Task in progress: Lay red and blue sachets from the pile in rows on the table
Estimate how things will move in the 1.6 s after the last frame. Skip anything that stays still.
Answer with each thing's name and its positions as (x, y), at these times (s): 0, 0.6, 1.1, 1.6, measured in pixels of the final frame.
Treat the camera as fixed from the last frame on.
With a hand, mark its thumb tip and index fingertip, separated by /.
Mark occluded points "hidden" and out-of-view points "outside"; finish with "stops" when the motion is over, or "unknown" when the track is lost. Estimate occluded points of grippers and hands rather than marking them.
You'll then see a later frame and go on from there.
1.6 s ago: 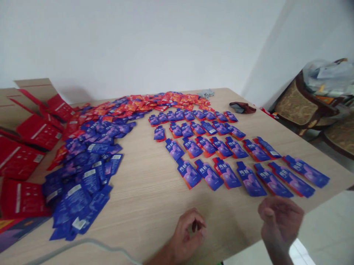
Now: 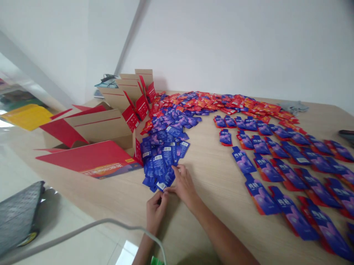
blue sachet: (169, 177) (171, 177) (174, 178) (200, 173)
left hand: (166, 193)/(164, 205) (165, 191)/(159, 183) (166, 191)/(160, 182) (173, 192)/(169, 185)
right hand: (164, 187)/(172, 165) (171, 180)/(176, 167) (177, 176)/(178, 172) (206, 166)/(203, 166)

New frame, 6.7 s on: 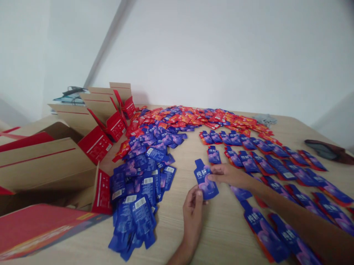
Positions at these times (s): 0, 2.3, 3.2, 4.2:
blue sachet: (206, 180) (210, 138) stops
left hand: (200, 191)/(202, 186) (200, 199)/(207, 204) (233, 251)/(227, 255) (235, 252)/(231, 252)
right hand: (208, 178)/(211, 180) (208, 134)/(210, 135) (160, 210)/(157, 184) (150, 194)/(153, 180)

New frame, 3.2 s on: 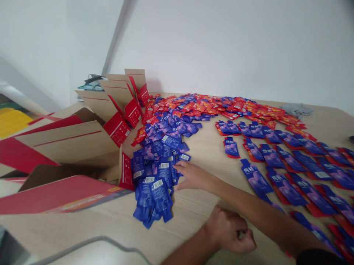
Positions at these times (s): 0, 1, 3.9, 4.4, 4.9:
blue sachet: (175, 171) (174, 171) (235, 126) stops
right hand: (176, 191)/(172, 168) (166, 177)/(168, 165) (240, 129)/(233, 125) (243, 129)/(234, 127) (240, 131)/(233, 126)

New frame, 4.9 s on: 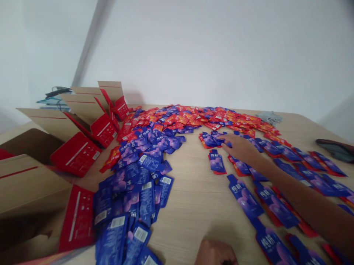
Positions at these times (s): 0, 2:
blue sachet: (148, 258) outside
right hand: (223, 146)/(216, 140) outside

